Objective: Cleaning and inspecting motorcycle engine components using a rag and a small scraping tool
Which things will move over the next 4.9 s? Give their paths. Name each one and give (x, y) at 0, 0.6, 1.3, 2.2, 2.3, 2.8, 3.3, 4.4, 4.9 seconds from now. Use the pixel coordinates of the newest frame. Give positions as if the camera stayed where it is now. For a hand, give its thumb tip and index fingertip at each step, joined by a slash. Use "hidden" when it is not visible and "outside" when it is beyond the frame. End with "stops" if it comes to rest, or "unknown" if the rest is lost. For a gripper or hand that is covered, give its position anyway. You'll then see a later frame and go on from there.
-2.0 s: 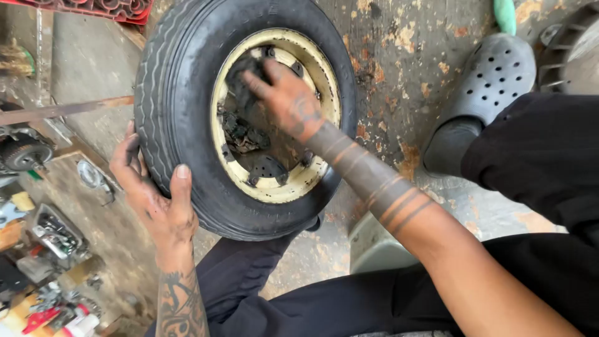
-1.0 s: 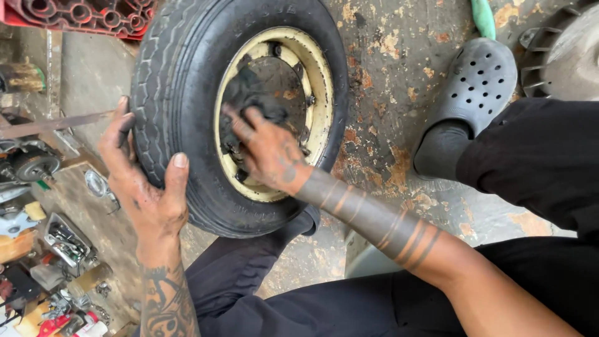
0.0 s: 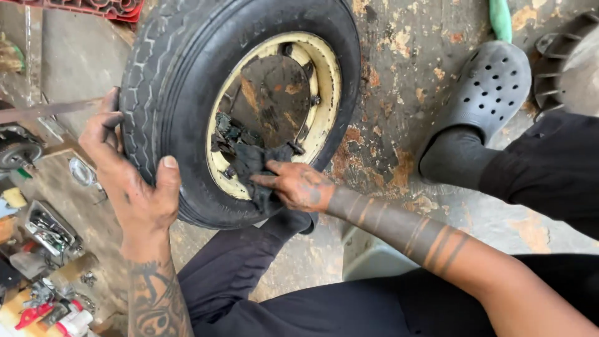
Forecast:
black tire with cream rim: (243, 105) (251, 115) (250, 120) (203, 110) (206, 113) (212, 125) (215, 127) (232, 116) (219, 115)
dark greasy rag: (258, 168) (254, 163) (257, 168) (235, 104) (226, 130) (273, 162) (270, 185) (233, 194) (249, 69)
left hand: (169, 152)/(121, 110) (195, 170)/(143, 133) (186, 193)/(140, 162) (183, 158)/(134, 120) (188, 155)/(139, 116) (199, 156)/(143, 110) (197, 151)/(137, 115) (192, 158)/(141, 116) (186, 152)/(130, 109)
right hand: (282, 184)/(254, 170) (274, 184)/(252, 169) (270, 181)/(249, 172) (269, 91)/(265, 83) (286, 114)/(265, 102) (319, 161)/(313, 160) (319, 187)/(306, 182) (269, 204)/(269, 202) (301, 76)/(276, 60)

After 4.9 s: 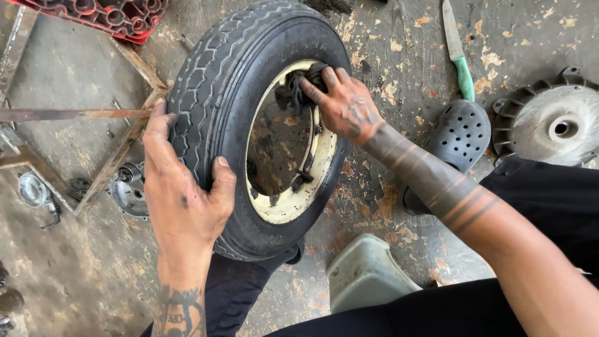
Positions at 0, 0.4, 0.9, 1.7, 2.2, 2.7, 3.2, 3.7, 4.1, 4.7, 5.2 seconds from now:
black tire with cream rim: (260, 129) (268, 134) (271, 129) (272, 128) (260, 142) (262, 141) (264, 137) (261, 133) stops
dark greasy rag: (298, 88) (306, 95) (364, 110) (414, 98) stops
green-handled knife: (457, 52) (457, 52) (457, 52) (451, 42) (390, 102) (376, 130) (357, 121) (349, 116) (346, 115) (356, 102) (357, 106)
left hand: (221, 164)/(173, 115) (224, 169)/(177, 118) (209, 168)/(165, 120) (204, 160)/(160, 112) (184, 175)/(136, 131) (170, 177)/(132, 134) (179, 171)/(136, 130) (177, 170)/(134, 129) (178, 168)/(135, 128) (178, 171)/(134, 130) (184, 172)/(138, 131)
right hand: (321, 93)/(299, 75) (314, 117)/(315, 80) (382, 107)/(380, 87) (464, 81)/(476, 70) (403, 131)/(405, 139) (388, 142)/(383, 149) (367, 132)/(362, 129) (363, 127)/(359, 126) (358, 125)/(354, 122) (372, 112)/(370, 108) (371, 116)/(368, 111)

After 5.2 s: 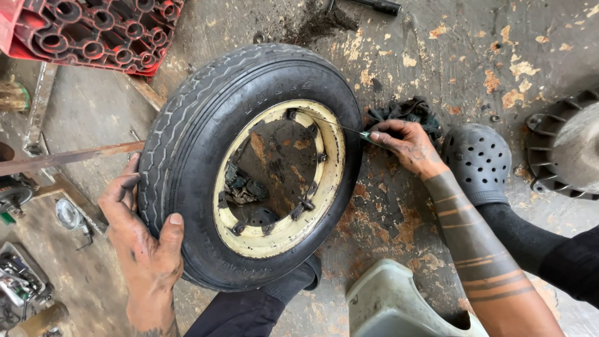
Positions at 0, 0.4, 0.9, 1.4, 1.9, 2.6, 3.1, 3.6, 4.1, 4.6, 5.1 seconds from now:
black tire with cream rim: (253, 168) (257, 166) (260, 170) (244, 161) (240, 155) (243, 159) (237, 163) (231, 161) (255, 179) (244, 222) (234, 233)
dark greasy rag: (406, 114) (406, 114) (406, 114) (406, 114) (422, 105) (438, 103) (387, 96) (350, 86) (358, 87) (362, 124) (323, 137)
green-handled knife: (356, 132) (362, 124) (356, 130) (435, 130) (521, 82) (585, 68) (537, 68) stops
left hand: (177, 214)/(137, 176) (180, 211)/(139, 174) (182, 215)/(142, 177) (175, 198)/(135, 160) (177, 185)/(139, 151) (182, 189)/(143, 152) (180, 198)/(138, 156) (189, 208)/(145, 166) (217, 213)/(169, 171) (245, 230)/(198, 188) (245, 236)/(192, 192)
right hand: (375, 137)/(371, 132) (382, 127)/(381, 121) (379, 132)/(373, 127) (470, 128)/(467, 120) (566, 73)/(568, 59) (525, 78)/(516, 65) (389, 103)/(387, 92) (305, 126)/(298, 99) (297, 108)/(305, 103) (353, 129)/(355, 127) (310, 146)/(316, 134)

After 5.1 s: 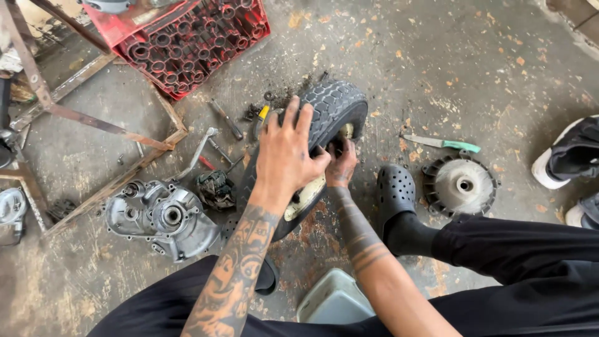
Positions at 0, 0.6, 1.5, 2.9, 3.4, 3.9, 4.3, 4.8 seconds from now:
black tire with cream rim: (314, 145) (305, 154) (300, 153) (280, 166) (313, 143) (370, 83) (426, 40) (427, 60)
dark greasy rag: (339, 142) (354, 165) (347, 197) stops
left hand: (317, 151)/(306, 107) (298, 144)/(278, 103) (282, 162)/(276, 121) (294, 154)/(284, 118) (220, 131)/(235, 119) (283, 61)/(285, 64) outside/(363, 7) (366, 14)/outside
right hand: (329, 146)/(336, 138) (322, 194)/(316, 182) (363, 121)/(373, 84) (325, 186)/(299, 113) (384, 155)/(367, 91) (462, 38)/(456, 42) outside/(507, 13) (538, 45)/(543, 40)

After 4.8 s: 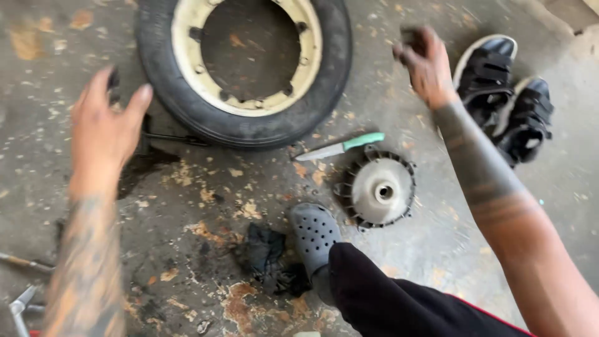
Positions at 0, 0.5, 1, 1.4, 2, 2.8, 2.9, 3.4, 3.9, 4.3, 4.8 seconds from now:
dark greasy rag: (270, 259) (270, 259) (270, 259) (270, 259) (270, 259) (270, 259) (269, 255) outside outside outside (289, 285)
finned metal brake drum: (380, 189) (395, 202) (374, 224) (362, 240) outside outside outside outside outside outside outside
left hand: (150, 97)/(113, 73) outside/(190, 320) outside/(255, 334) outside unknown
right hand: (397, 48)/(399, 36) (414, 178)/(422, 178) (400, 219)/(414, 207) (371, 281)/(378, 226) unknown

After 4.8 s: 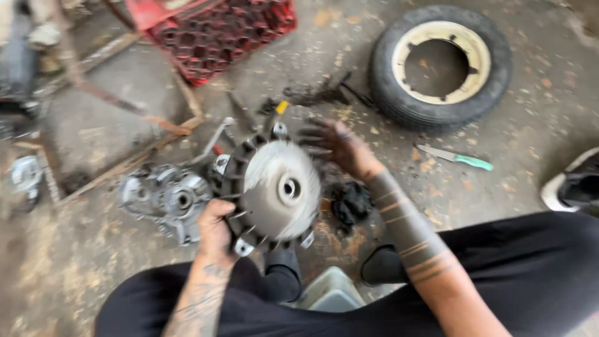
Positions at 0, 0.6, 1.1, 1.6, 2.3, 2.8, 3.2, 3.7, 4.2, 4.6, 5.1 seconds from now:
finned metal brake drum: (273, 191) (315, 193) (314, 182) stops
yellow-handled scraping tool: (279, 112) (279, 112) (279, 112) (279, 112) (320, 166) (319, 168) (322, 173) (316, 163) stops
left hand: (225, 207)/(235, 193) (306, 165)/(294, 166) (298, 160)/(293, 150) (290, 180)/(278, 162) (300, 186)/(276, 168) (310, 187)/(281, 165) (319, 182)/(294, 151) (322, 181)/(297, 156) (322, 182)/(300, 161) (321, 179)/(295, 160) (313, 175)/(288, 158)
right hand: (336, 121)/(310, 119) (336, 175)/(344, 173) (329, 174)/(344, 171) (267, 129)/(283, 117) (321, 173)/(328, 165) (327, 175)/(324, 167) (330, 182)/(326, 171) (325, 171)/(322, 163) (325, 166)/(320, 158) stops

